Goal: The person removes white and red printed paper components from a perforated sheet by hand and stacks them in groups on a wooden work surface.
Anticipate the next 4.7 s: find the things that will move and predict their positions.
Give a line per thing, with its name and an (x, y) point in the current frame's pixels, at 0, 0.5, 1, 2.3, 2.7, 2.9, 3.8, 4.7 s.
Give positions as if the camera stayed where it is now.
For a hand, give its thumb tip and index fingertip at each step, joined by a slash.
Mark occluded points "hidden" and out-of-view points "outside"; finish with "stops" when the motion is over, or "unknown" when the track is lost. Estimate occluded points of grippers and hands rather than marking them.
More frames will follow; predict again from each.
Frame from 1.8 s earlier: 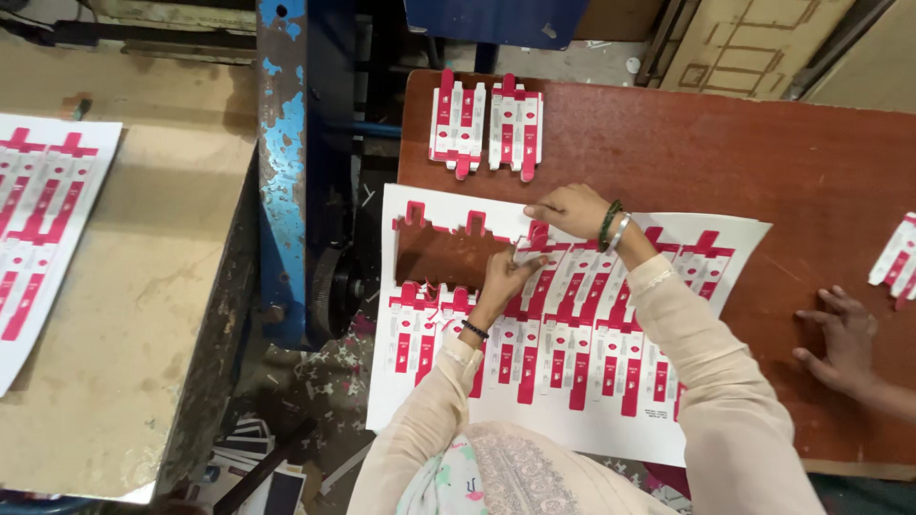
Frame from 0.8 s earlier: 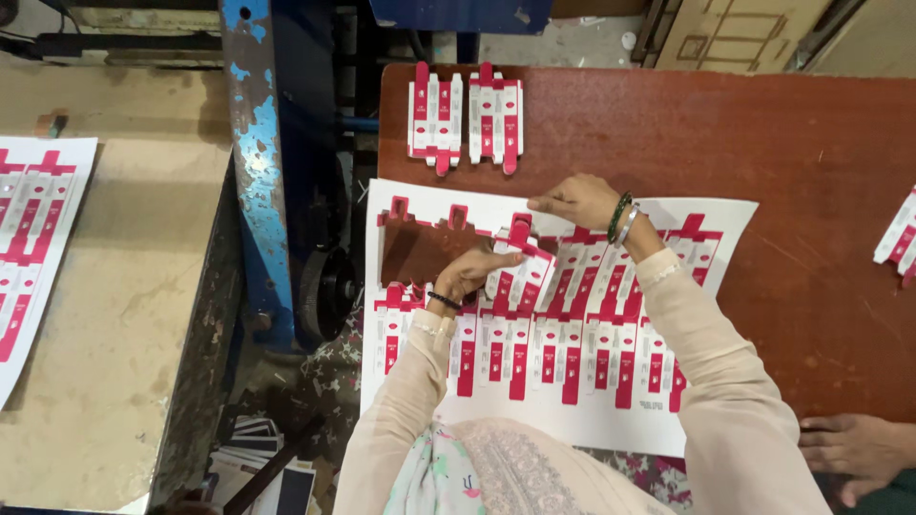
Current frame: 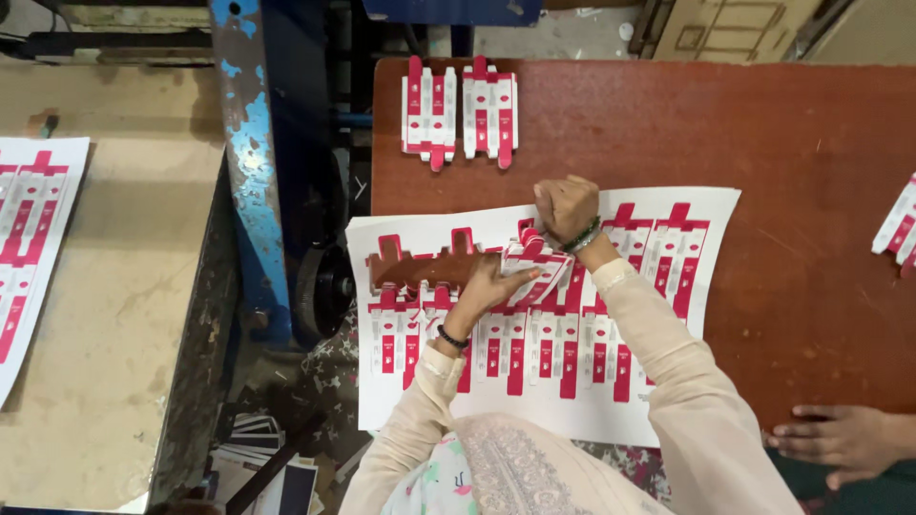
bundle of red-white carton blanks: (532, 272) (511, 268) (524, 267) (515, 282) (528, 284) (527, 277) (504, 320) (476, 305)
left hand: (534, 276)/(530, 262) (500, 261)/(504, 259) (528, 260)/(506, 278) (537, 296)/(538, 279) (525, 291)/(525, 268) (520, 288)/(520, 267) (573, 314)/(561, 322) (516, 259)/(503, 293)
right hand: (536, 186)/(542, 196) (541, 229)/(516, 217) (538, 213)/(528, 204) (468, 202)/(489, 208) (535, 186)/(528, 173) (555, 277)/(549, 252) (521, 297)/(527, 278) (506, 299)/(516, 287)

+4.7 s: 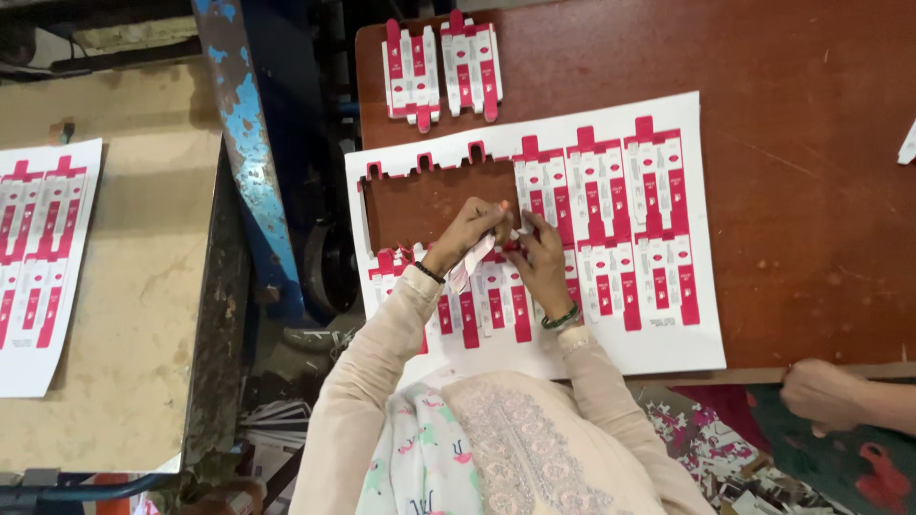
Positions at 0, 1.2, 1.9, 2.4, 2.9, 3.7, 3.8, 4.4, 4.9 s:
bundle of red-white carton blanks: (475, 257) (492, 209) (590, 236) (491, 294) (485, 306) (500, 292) (499, 286) (524, 134) (548, 57)
left hand: (505, 202)/(498, 240) (507, 264)/(468, 239) (503, 287)/(454, 248) (453, 321)/(453, 306) (469, 323)/(461, 303) (439, 318)/(474, 309) (431, 316)/(470, 315) (428, 297)/(450, 295) (481, 284)/(461, 267)
right hand: (508, 251)/(516, 238) (488, 210)/(489, 188) (621, 211)/(617, 193) (520, 290)/(516, 270) (519, 300)/(530, 244) (533, 301)/(521, 271) (535, 294)/(520, 267) (553, 153)/(545, 135) (568, 51)/(570, 42)

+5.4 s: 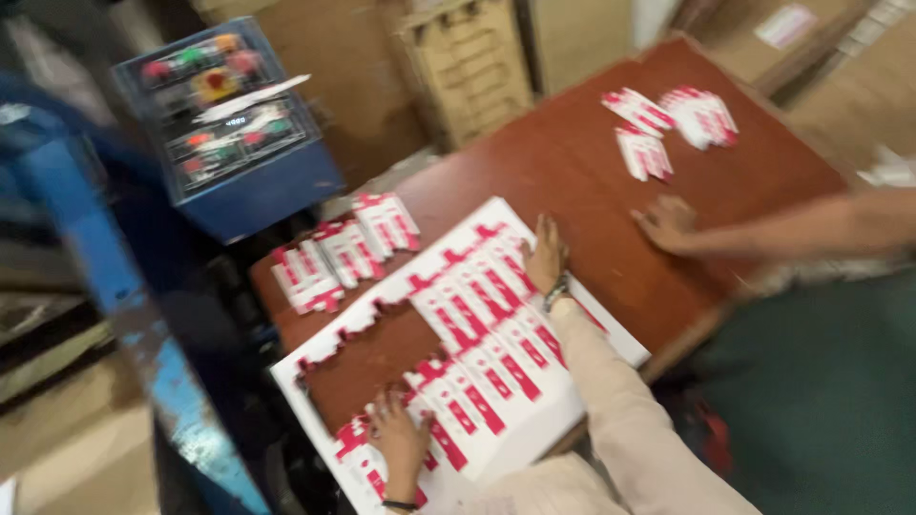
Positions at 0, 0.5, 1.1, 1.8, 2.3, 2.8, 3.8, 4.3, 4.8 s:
bundle of red-white carton blanks: (449, 312) (449, 312) (448, 321) (462, 309) (467, 324) (456, 333) (507, 328) (464, 302) (482, 324)
left hand: (433, 415)/(391, 390) (424, 411)/(385, 382) (450, 330)/(424, 333) (454, 300)/(448, 292) (455, 307)/(436, 301) (445, 299)/(438, 296) (513, 346)/(511, 320) (467, 301)/(468, 290) (510, 284)/(514, 310)
right hand: (523, 241)/(544, 214) (558, 288)/(575, 262) (561, 298)/(577, 275) (559, 299)/(575, 296) (410, 301)/(386, 261) (405, 310)/(394, 288) (401, 302)/(383, 280) (493, 321)/(479, 307) (483, 331)/(494, 294)

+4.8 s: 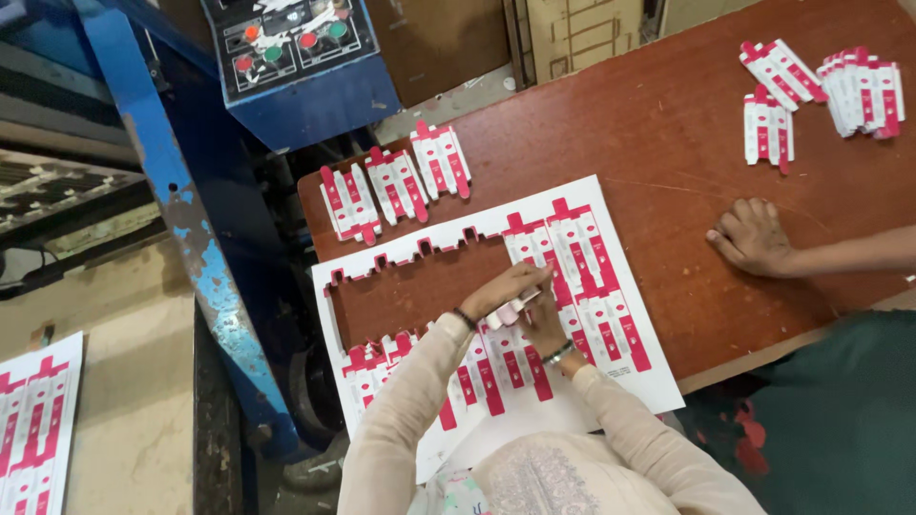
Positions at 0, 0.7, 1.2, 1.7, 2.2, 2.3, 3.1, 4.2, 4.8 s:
bundle of red-white carton blanks: (512, 306) (499, 332) (494, 335) (505, 325) (451, 303) (388, 312) (475, 355) (483, 368) (485, 391)
left hand: (553, 266)/(551, 295) (559, 365)/(550, 361) (514, 315)/(520, 318) (464, 274)/(483, 297) (438, 283)/(454, 303) (421, 283)/(437, 305) (432, 372)/(430, 339) (441, 393)/(436, 361) (442, 410)/(431, 378)
right hand: (512, 308)/(533, 271) (513, 308)/(512, 299) (510, 318)/(511, 305) (513, 317)/(509, 301) (510, 316)/(512, 310) (506, 317)/(512, 310) (512, 348)/(513, 331) (533, 351)/(521, 346) (544, 402)/(541, 382)

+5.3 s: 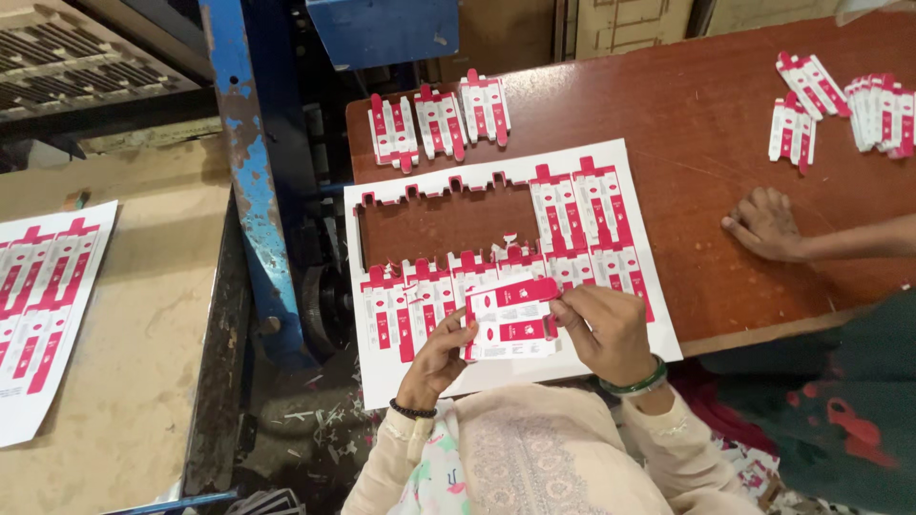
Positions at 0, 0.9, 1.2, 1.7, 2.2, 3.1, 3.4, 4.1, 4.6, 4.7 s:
perforated printed sheet stack: (501, 269) (501, 269) (501, 269) (501, 269) (501, 269) (501, 269) (501, 269) (501, 269) (498, 251) (496, 246)
bundle of red-white carton blanks: (512, 318) (534, 302) (509, 333) (530, 329) (501, 305) (522, 221) (562, 99) (527, 78) stops
left hand: (476, 324)/(480, 304) (493, 334)/(480, 326) (464, 337)/(475, 318) (488, 330)/(493, 311) (481, 315)/(483, 298) (516, 259)/(504, 246) (539, 284)/(525, 271) (549, 210)/(522, 202) (574, 192)/(560, 185) (572, 193)/(562, 178)
right hand: (555, 301)/(567, 306) (587, 288)/(587, 281) (566, 318)/(586, 319) (633, 363)/(633, 360) (525, 306)/(515, 288) (556, 234)/(544, 221) (574, 108)/(569, 105) (511, 181)/(510, 144) (523, 171)/(523, 145) (516, 173)/(510, 139)

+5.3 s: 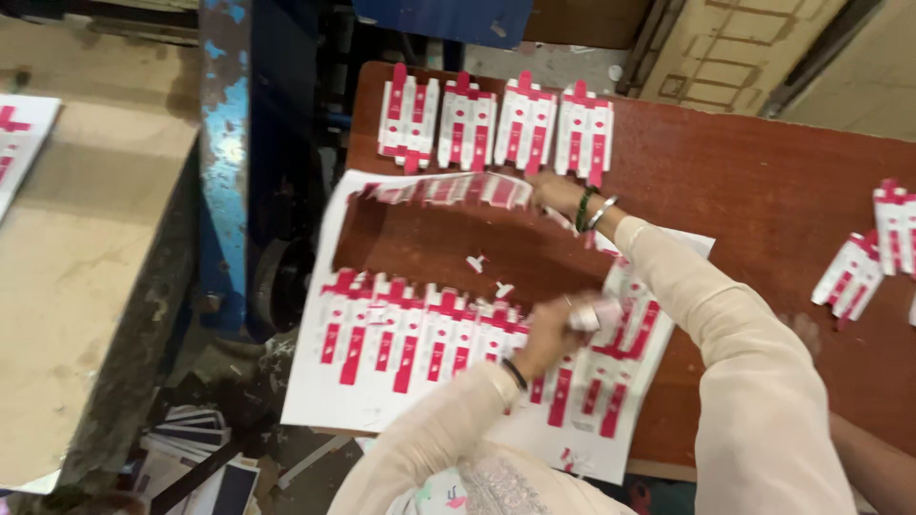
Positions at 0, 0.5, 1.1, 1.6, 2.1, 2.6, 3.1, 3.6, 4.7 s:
bundle of red-white carton blanks: (597, 313) (582, 301) (567, 357) (538, 342) (535, 337) (548, 302) (544, 325) (545, 284) (534, 292)
left hand: (590, 329)/(596, 300) (576, 310)/(587, 286) (637, 366)/(593, 377) (583, 384)/(571, 359) (570, 360)/(559, 358) (551, 231)/(546, 260) (575, 352)/(565, 343) (567, 227)/(557, 246) (528, 359)/(527, 320)
right hand: (530, 216)/(521, 210) (632, 280)/(638, 259) (724, 324)/(754, 328) (552, 320)/(568, 315) (554, 316)/(568, 304) (544, 310)/(564, 308) (549, 311)/(568, 303) (538, 305)/(556, 309) (532, 296)/(544, 277)

